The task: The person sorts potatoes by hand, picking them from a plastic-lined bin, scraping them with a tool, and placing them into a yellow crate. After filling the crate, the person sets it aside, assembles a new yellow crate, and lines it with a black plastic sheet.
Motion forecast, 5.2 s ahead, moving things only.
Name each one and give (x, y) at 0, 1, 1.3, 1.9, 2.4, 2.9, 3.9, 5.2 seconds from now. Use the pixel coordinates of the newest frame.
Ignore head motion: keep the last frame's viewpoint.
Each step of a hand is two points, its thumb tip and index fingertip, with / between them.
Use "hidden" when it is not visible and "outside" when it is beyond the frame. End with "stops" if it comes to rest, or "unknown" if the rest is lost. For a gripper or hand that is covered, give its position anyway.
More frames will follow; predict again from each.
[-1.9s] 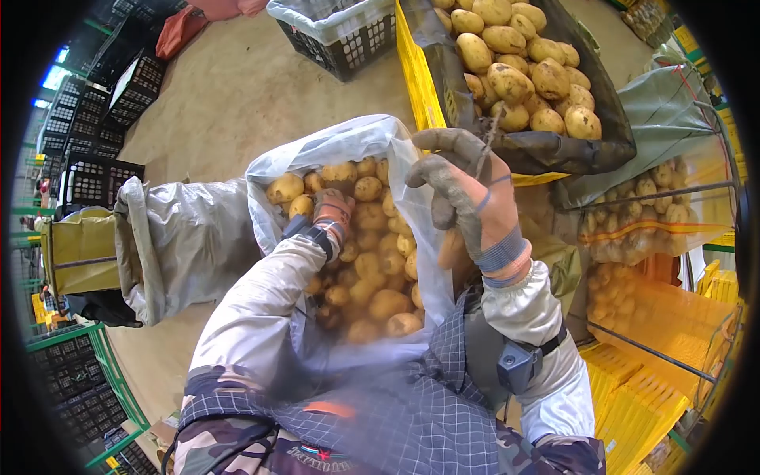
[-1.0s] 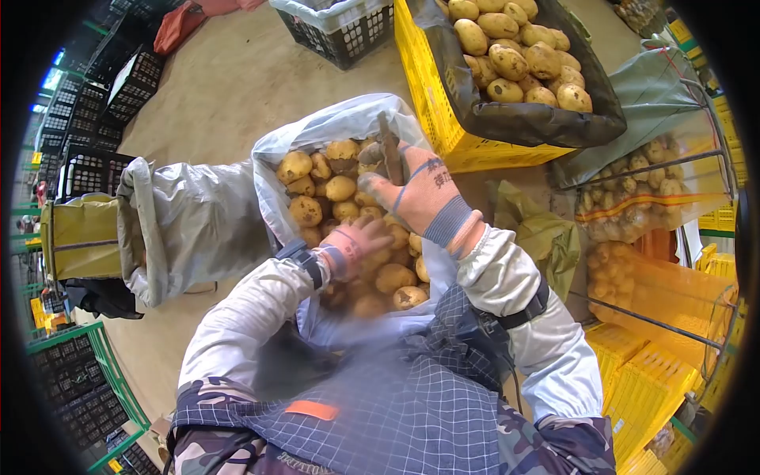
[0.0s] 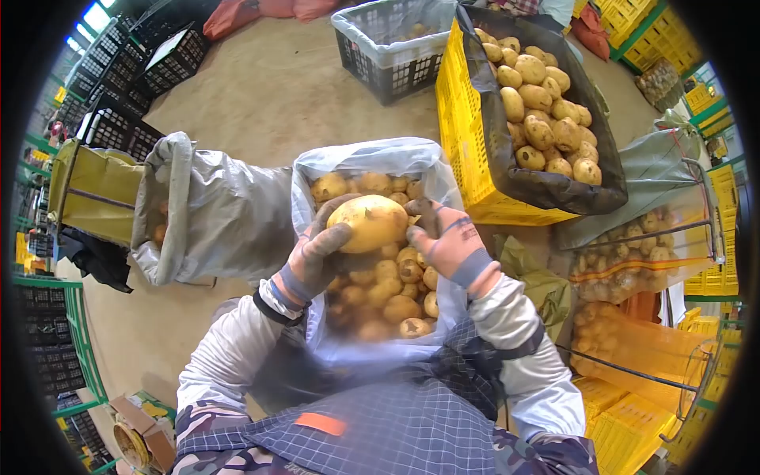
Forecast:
wooden-handled scraping knife: (429, 218) (524, 208) (520, 215) (508, 218) (456, 203) (436, 251) (716, 278) (457, 307)
large oval potato: (367, 223) (559, 127) (568, 148) stops
yellow potato: hidden hidden hidden hidden hidden (364, 314) (732, 234) hidden
left hand: (343, 223)/(365, 202) (377, 262)/(377, 244) (397, 280)/(400, 261) (379, 293)/(384, 270) (381, 315)/(382, 278) (357, 330)/(359, 298) (378, 310)/(362, 285) (351, 265)/(392, 269)
right hand: (407, 231)/(409, 206) (563, 148)/(541, 141) (517, 168)/(500, 160) (491, 175)/(479, 174) (433, 220)/(439, 207) (424, 269)/(435, 245) (720, 262)/(716, 248) (414, 306)/(423, 288)

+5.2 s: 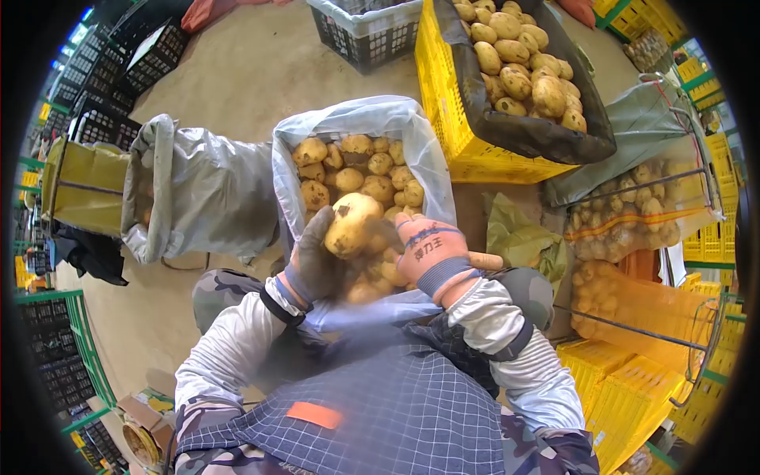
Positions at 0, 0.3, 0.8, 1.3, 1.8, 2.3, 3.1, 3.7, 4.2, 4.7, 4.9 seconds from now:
wooden-handled scraping knife: (439, 251) (421, 250) (410, 221) (413, 228) (413, 233) (417, 243) (419, 225) (434, 238) (472, 218) (463, 197) (423, 205)
large knobbly potato: (353, 224) (344, 218) (343, 218) (345, 213) (342, 208) (341, 206) (337, 207) (420, 154) (508, 78) stops
left hand: (323, 208)/(367, 212) (310, 198)/(354, 206) (300, 195)/(357, 196) (304, 200)/(353, 197) (301, 197)/(351, 198) (311, 191)/(348, 194) (297, 195)/(351, 192) (308, 189)/(305, 155) (348, 198)/(344, 172) (369, 183)/(366, 168) (337, 175)/(365, 173)
right hand: (394, 251)/(403, 232) (375, 251)/(378, 234) (379, 219)/(386, 196) (377, 227)/(387, 200) (376, 232)/(378, 216) (376, 238)/(378, 222) (390, 223)/(389, 202) (451, 137)/(427, 139) (442, 207)/(440, 200) (430, 208)/(430, 202) (409, 212)/(417, 193)

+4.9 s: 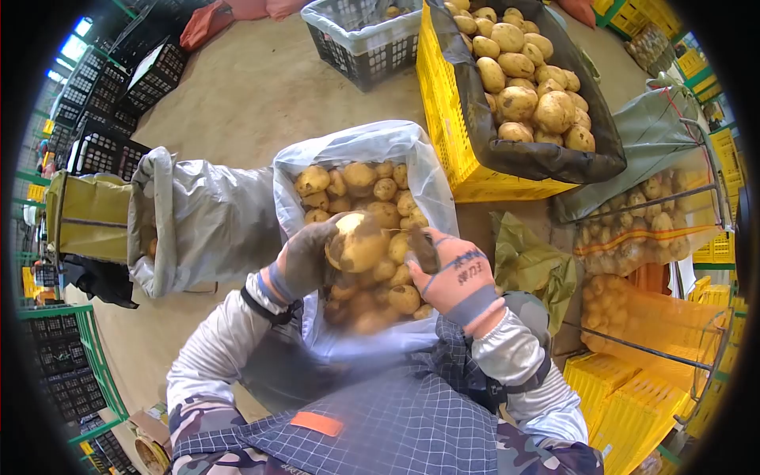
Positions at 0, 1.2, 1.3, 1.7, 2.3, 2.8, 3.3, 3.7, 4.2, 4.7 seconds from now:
wooden-handled scraping knife: (425, 252) (437, 266) (432, 259) (429, 259) (434, 268) (426, 275) (498, 198) (467, 209) (423, 225) (421, 260)
round muddy potato: (356, 241) (358, 237) (356, 233) (354, 232) (360, 239) (357, 231) (520, 113) (499, 106) stops
plump yellow potato: hidden hidden hidden hidden hidden (304, 184) (304, 184) (312, 172) (328, 224) (347, 256)
left hand: (335, 227)/(365, 219) (340, 243)/(353, 218) (338, 238)/(352, 217) (335, 244)/(352, 223) (326, 223)/(366, 228) (322, 218)/(356, 218) (346, 231)/(337, 201) (322, 200)/(324, 166) (299, 198)/(345, 214) (341, 291)/(356, 225)
right hand: (411, 261)/(419, 238) (395, 261)/(391, 250) (397, 248)/(395, 239) (394, 255)/(391, 244) (398, 259)/(396, 248) (383, 277)/(384, 260) (538, 106)/(502, 113) (397, 286)/(406, 282) (383, 253)/(392, 208) (383, 287)/(377, 230)

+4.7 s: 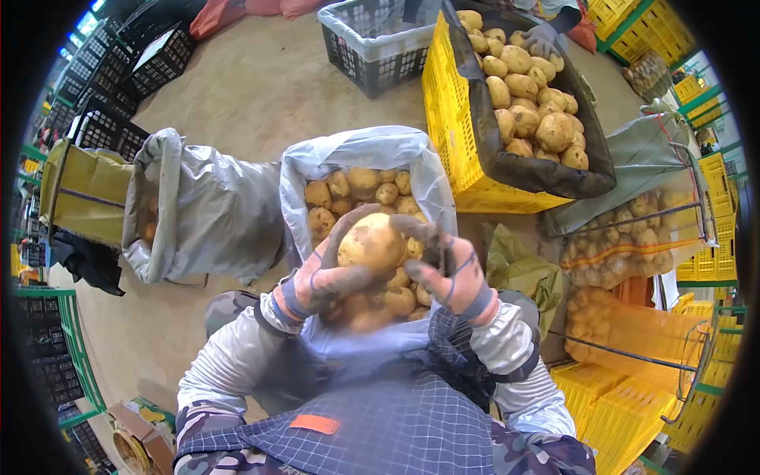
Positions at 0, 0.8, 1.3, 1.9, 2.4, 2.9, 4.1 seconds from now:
wooden-handled scraping knife: (442, 252) (440, 229) (465, 288) (595, 211) (493, 219) (487, 215) (570, 149)
plump yellow potato: (370, 246) (374, 236) (432, 214) (576, 158) (592, 163) stops
left hand: (368, 276)/(379, 218) (350, 219)/(385, 216) (388, 293)/(408, 255) (331, 197)/(331, 191) (357, 226)/(353, 220) (372, 246)/(361, 224) (334, 180)/(353, 187)
right hand: (406, 275)/(402, 223) (409, 251)/(417, 212) (460, 227)/(442, 228) (595, 161)/(589, 156) (486, 247)/(485, 231) (473, 225)/(474, 210) (552, 158)/(576, 131)

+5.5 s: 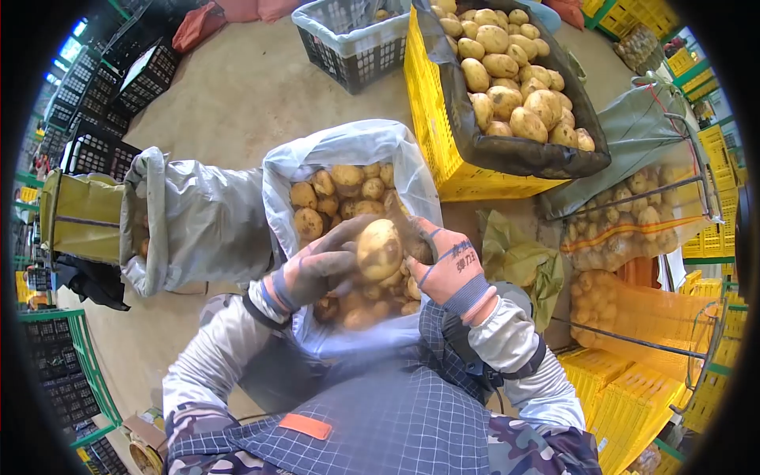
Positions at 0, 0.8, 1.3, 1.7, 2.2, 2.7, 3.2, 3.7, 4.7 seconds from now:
wooden-handled scraping knife: (410, 233) (415, 248) (409, 253) (412, 252) (409, 244) (410, 254) (384, 241) (572, 194) (415, 168)
round pale potato: (379, 249) (347, 244) (335, 236) (336, 233) (340, 232) (347, 236) (344, 237) (563, 152) hidden
left hand: (350, 263)/(372, 224) (327, 239)/(352, 214) (328, 227)/(335, 208) (329, 224)/(329, 206) (307, 208)/(350, 224) (313, 217)/(352, 230) (319, 216)/(361, 236) (355, 195)/(336, 169) (315, 185)/(344, 181)
right hand: (404, 258)/(410, 223) (409, 258)/(393, 223) (409, 256)/(391, 223) (411, 258)/(399, 225) (404, 257)/(399, 217) (396, 252)/(372, 222) (375, 260)/(370, 208) (562, 156)/(566, 145) (407, 184)/(409, 158)

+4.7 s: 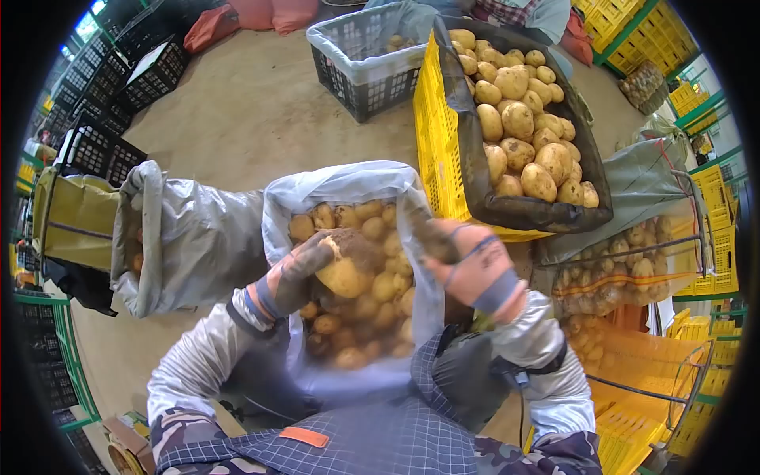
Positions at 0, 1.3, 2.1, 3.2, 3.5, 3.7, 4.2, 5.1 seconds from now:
wooden-handled scraping knife: (430, 237) (415, 310) (433, 304) (391, 302) (374, 282) (387, 277) (415, 313) (598, 114)
large mud-caked potato: (347, 262) (373, 274) (334, 294) (346, 287) (339, 299) (333, 293) (368, 281) hidden
left hand: (327, 250)/(354, 239) (336, 270)/(331, 236) (351, 318)/(333, 267) (346, 327)/(334, 254) (336, 336)/(341, 261) (336, 324)/(335, 259) (344, 317)/(346, 255) (352, 265)/(355, 258)
right hand: (421, 255)/(424, 224) (374, 322)/(377, 250) (401, 293)/(401, 287) (364, 302)/(363, 270) (359, 316)/(355, 265) (393, 296)/(393, 261) (368, 293)/(376, 258) (573, 109)/(576, 117)

